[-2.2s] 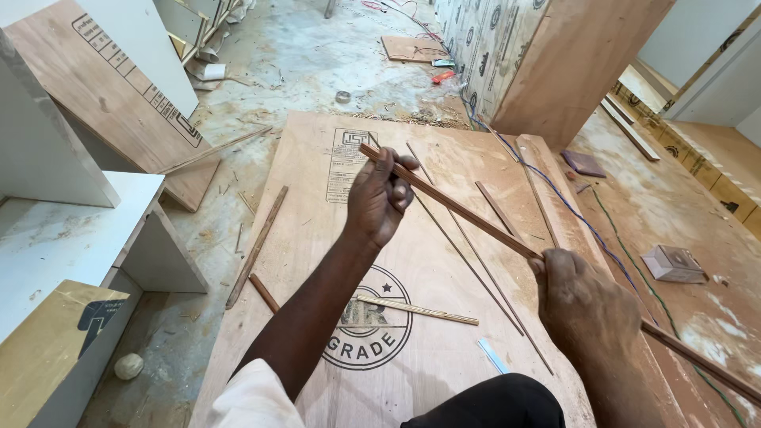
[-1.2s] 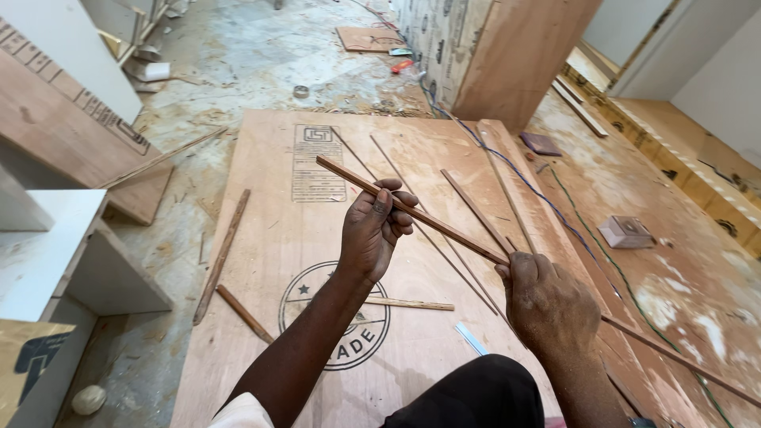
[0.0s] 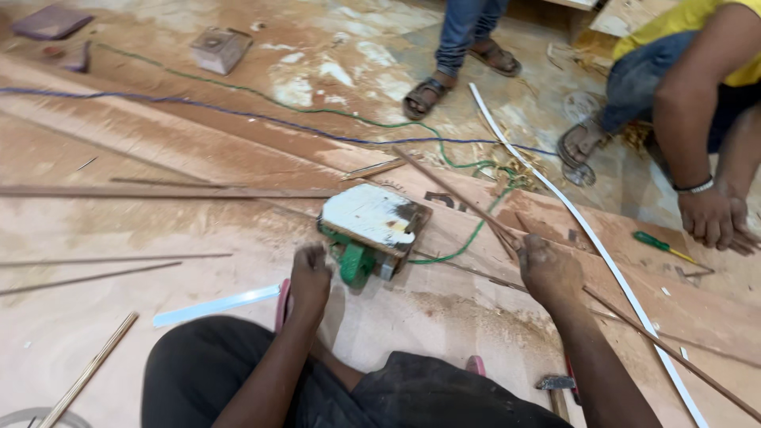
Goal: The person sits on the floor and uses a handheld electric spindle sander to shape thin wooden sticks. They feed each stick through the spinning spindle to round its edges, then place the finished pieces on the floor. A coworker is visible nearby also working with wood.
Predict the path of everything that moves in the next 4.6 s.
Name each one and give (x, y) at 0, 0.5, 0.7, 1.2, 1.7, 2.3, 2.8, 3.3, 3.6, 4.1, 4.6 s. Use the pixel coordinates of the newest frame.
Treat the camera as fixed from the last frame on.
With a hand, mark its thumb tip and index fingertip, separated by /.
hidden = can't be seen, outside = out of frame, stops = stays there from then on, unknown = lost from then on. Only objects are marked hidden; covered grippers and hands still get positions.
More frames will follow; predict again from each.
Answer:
bunch of thin wooden sticks: (565, 279) (563, 288) (566, 287) (564, 275) (565, 274) (568, 272) (571, 270) (552, 279) (531, 269) (541, 263) (546, 263)
left hand: (326, 256)/(322, 249) (359, 293)/(350, 275) (359, 291)/(348, 274) (358, 291)/(344, 273) (358, 291)/(348, 271) (359, 290)/(347, 264) stops
right hand: (519, 248)/(530, 248) (498, 254)/(508, 261) (503, 253)/(510, 260) (502, 250)/(510, 254) (502, 250)/(510, 252) (502, 251)/(511, 251) (503, 252)/(513, 251) (477, 233)/(486, 236) (456, 235)/(466, 236) stops

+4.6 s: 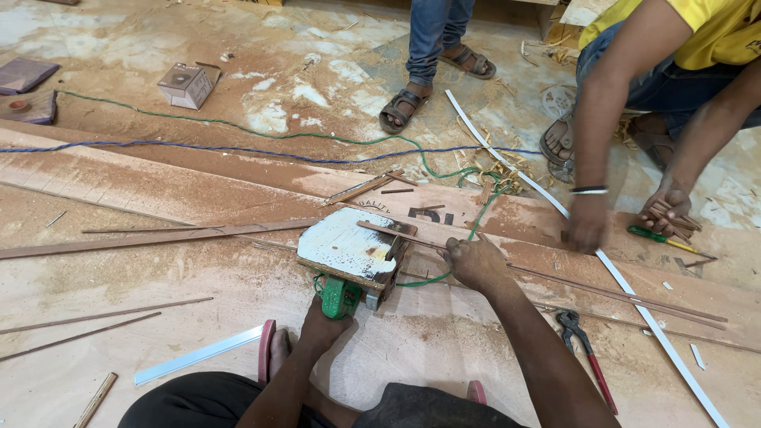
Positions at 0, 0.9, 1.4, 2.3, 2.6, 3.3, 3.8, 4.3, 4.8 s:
bunch of thin wooden sticks: (535, 272) (555, 310) (355, 310) (332, 313) (422, 307) (448, 318) (455, 316) (502, 320) (521, 285)
left hand: (351, 319)/(332, 295) (367, 341)/(352, 342) (125, 315)/(140, 303) (72, 329)/(94, 315) (199, 287)/(209, 273) (258, 279)/(256, 254) (260, 277)/(266, 257) (294, 259)/(301, 246) (336, 321)/(322, 303)
right hand: (443, 254)/(456, 254) (459, 273)/(473, 277) (258, 334)/(254, 282) (257, 324)/(261, 289) (345, 304)/(353, 286) (379, 313)/(390, 288) (382, 308)/(393, 286) (401, 296)/(416, 288) (448, 252)/(461, 253)

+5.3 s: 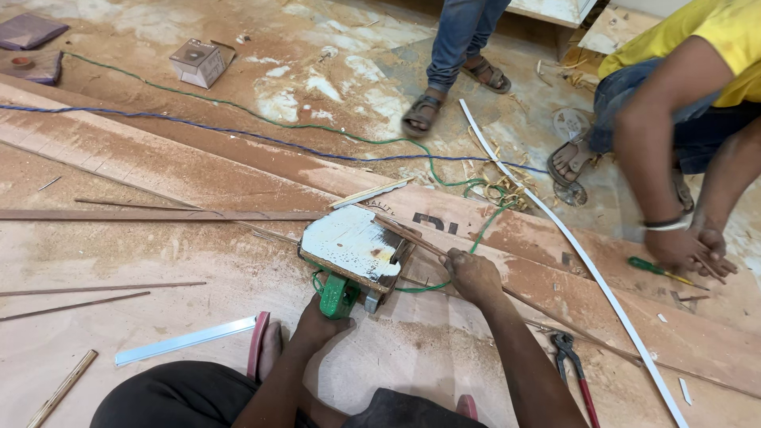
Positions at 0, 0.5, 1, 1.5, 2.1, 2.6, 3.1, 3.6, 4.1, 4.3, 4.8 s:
bunch of thin wooden sticks: (505, 290) (505, 283) (507, 283) (508, 286) (512, 284) (526, 301) (513, 372) (492, 326) (539, 302) (556, 303) (506, 282)
left hand: (352, 322)/(335, 297) (348, 318)/(333, 291) (350, 317)/(333, 290) (350, 317)/(334, 292) (352, 316)/(334, 294) (344, 320)/(327, 301) (367, 314)/(374, 307) (338, 263)/(347, 267) (434, 193)/(400, 161) (440, 176)/(419, 136) (342, 328)/(330, 304)
right hand: (443, 258)/(451, 263) (439, 256)/(449, 261) (440, 256)/(450, 259) (442, 259)/(452, 263) (442, 260)/(454, 264) (453, 274)/(462, 273) (406, 344)/(420, 337) (461, 318)/(465, 310) (512, 283)/(515, 288) (531, 278)/(538, 283) (472, 261)/(472, 266)

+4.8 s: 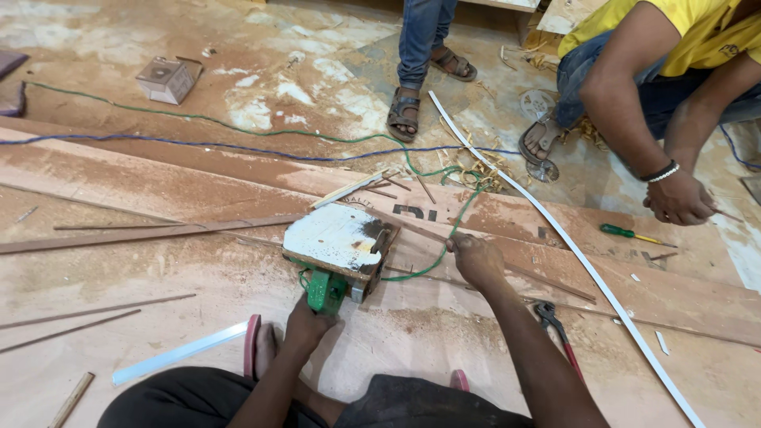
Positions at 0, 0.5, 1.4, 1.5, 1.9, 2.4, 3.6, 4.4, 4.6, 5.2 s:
bunch of thin wooden sticks: (487, 258) (468, 253) (462, 217) (462, 220) (417, 255) (406, 251) (363, 239) (363, 243) (355, 242) (349, 248)
left hand: (336, 322)/(322, 301) (344, 316)/(329, 295) (369, 343)/(360, 344) (386, 341)/(373, 346) (292, 199)/(265, 156) (263, 196)/(247, 163) (226, 203)/(213, 185) (231, 213)/(219, 198) (222, 217)/(210, 203) (214, 225)/(204, 212)
right hand: (453, 242)/(454, 248) (442, 242)/(445, 250) (456, 209)/(453, 211) (454, 212)/(450, 216) (416, 251)/(414, 253) (402, 259)/(409, 237) (413, 261)/(414, 240) (415, 263)/(411, 241) (414, 259)/(424, 249) (409, 270)/(419, 256)

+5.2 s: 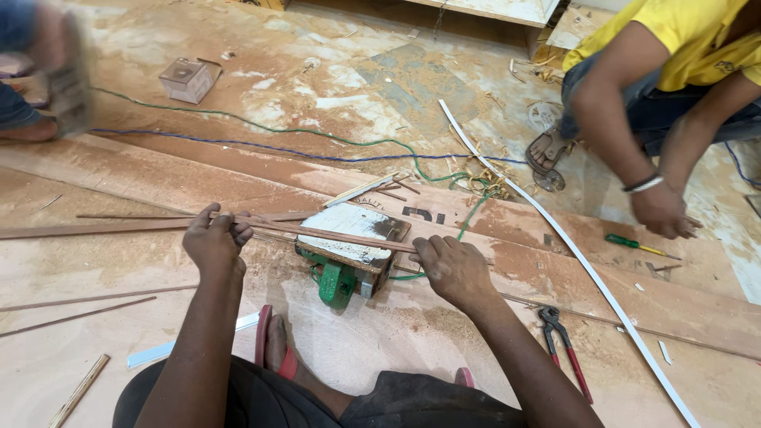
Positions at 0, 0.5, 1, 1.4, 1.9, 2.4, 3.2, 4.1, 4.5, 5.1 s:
bunch of thin wooden sticks: (354, 238) (363, 237) (460, 224) (476, 255) (480, 262) (477, 254) (475, 258) (465, 248) (461, 243) (460, 243)
left hand: (226, 216)/(218, 204) (245, 214)/(235, 204) (324, 297)/(323, 282) (349, 314)/(339, 292) (386, 360)/(371, 367) (409, 319)/(418, 314) (372, 326)/(349, 315) (351, 305)/(341, 286) (349, 305)/(339, 283) (348, 302)/(333, 278)
right hand: (412, 258)/(421, 245) (422, 253)/(432, 250) (498, 247)/(507, 246) (513, 273)/(521, 275) (522, 283)/(529, 285) (518, 274)/(525, 272) (519, 278)/(526, 279) (509, 266)/(517, 270) (503, 259)/(512, 263) (504, 259)/(513, 262)

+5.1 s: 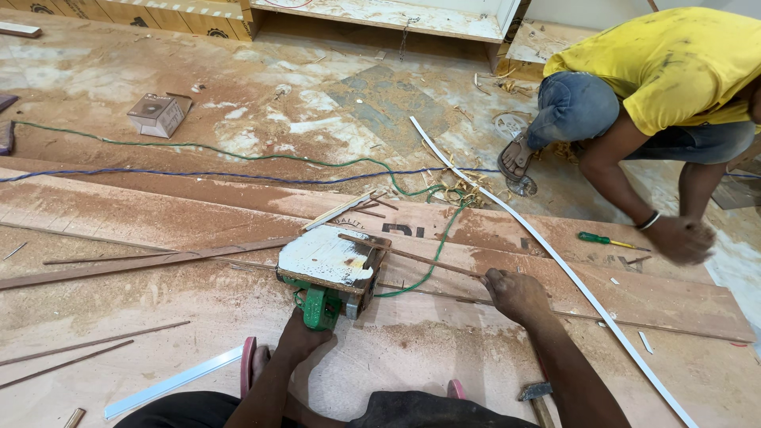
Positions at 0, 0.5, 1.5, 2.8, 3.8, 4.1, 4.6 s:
bunch of thin wooden sticks: (440, 265) (440, 266) (426, 255) (414, 255) (381, 248) (376, 250) (421, 264)
left hand: (331, 333)/(314, 309) (331, 333)/(316, 307) (331, 332)/(314, 305) (330, 334)/(313, 307) (333, 335)/(313, 308) (333, 334)/(312, 307) (327, 352)/(314, 341)
right hand: (484, 280)/(493, 282) (486, 282)/(494, 282) (443, 265)/(453, 268) (438, 265)/(447, 267) (401, 258)/(408, 258) (403, 259)/(408, 259) (423, 269)/(423, 279)

